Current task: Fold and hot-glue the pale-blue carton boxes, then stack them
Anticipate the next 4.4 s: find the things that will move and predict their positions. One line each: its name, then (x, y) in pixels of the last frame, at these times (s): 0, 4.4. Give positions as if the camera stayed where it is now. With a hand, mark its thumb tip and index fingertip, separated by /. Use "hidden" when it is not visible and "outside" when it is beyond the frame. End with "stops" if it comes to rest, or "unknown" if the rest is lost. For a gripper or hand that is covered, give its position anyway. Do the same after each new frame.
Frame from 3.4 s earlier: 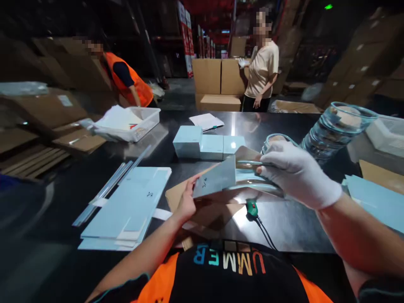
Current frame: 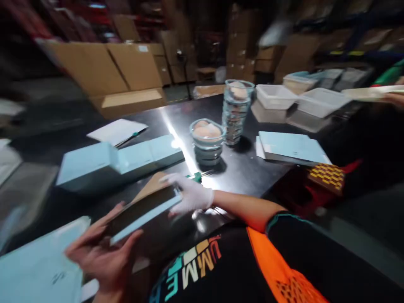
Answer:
pale-blue carton box: (144, 212) (22, 161)
pale-blue carton box: (41, 265) (150, 190)
left hand: (141, 232)/(94, 225) (164, 213)/(129, 189)
right hand: (164, 224)/(165, 192) (167, 195)/(165, 172)

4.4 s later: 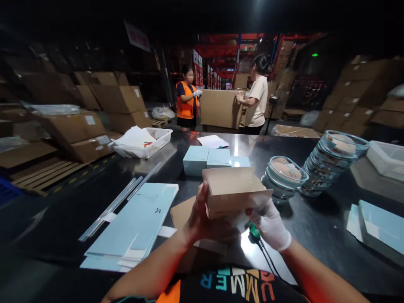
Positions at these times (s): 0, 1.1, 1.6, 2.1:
green hot-glue gun: (254, 227) (257, 192) (243, 203) hidden
pale-blue carton box: (234, 195) (217, 208) (225, 195) (223, 207)
left hand: (228, 219)/(215, 186) (204, 196)/(200, 185) (224, 202)/(215, 189) (212, 199)/(208, 188)
right hand: (247, 206)/(244, 189) (256, 208)/(259, 197) (236, 215)/(243, 216) unknown

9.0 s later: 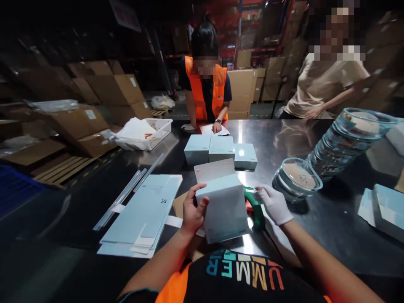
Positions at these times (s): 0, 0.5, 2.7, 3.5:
green hot-glue gun: (254, 202) (270, 197) stops
pale-blue carton box: (223, 204) (223, 207) (250, 149) (250, 149)
pale-blue carton box: (144, 210) (144, 210) (214, 175) (223, 209)
left hand: (208, 196)/(205, 187) (212, 208)/(201, 191) (211, 188)/(211, 181) (201, 216)/(207, 213)
right hand: (254, 186)/(252, 191) (236, 208)/(239, 190) (230, 191)/(237, 161) (266, 186)/(260, 186)

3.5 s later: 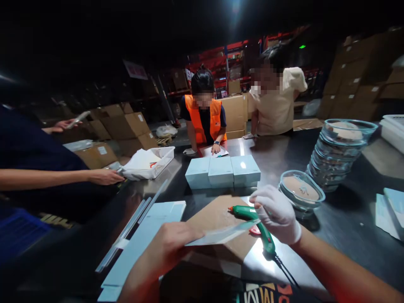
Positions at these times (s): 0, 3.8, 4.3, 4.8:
green hot-glue gun: (252, 219) (253, 221) (254, 232) (255, 242)
pale-blue carton box: (221, 233) (218, 221) (219, 221) (219, 228)
left hand: (200, 243)/(207, 239) (212, 215)/(202, 202) (212, 215)/(202, 202) (202, 213)/(198, 199)
right hand: (259, 204)/(253, 205) (248, 223)/(251, 217) unknown

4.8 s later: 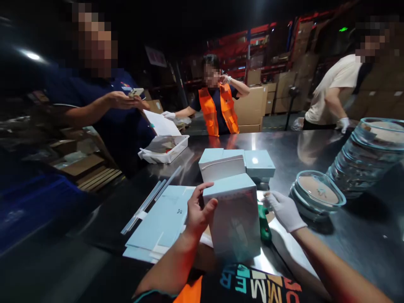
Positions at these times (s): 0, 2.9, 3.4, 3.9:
pale-blue carton box: (232, 215) (283, 198) (241, 222) (231, 222)
glass dish with brown insert: (318, 190) hidden (272, 206) (233, 211)
left hand: (218, 198)/(213, 186) (267, 216)/(255, 194) (239, 236)/(226, 210) (225, 232)/(220, 216)

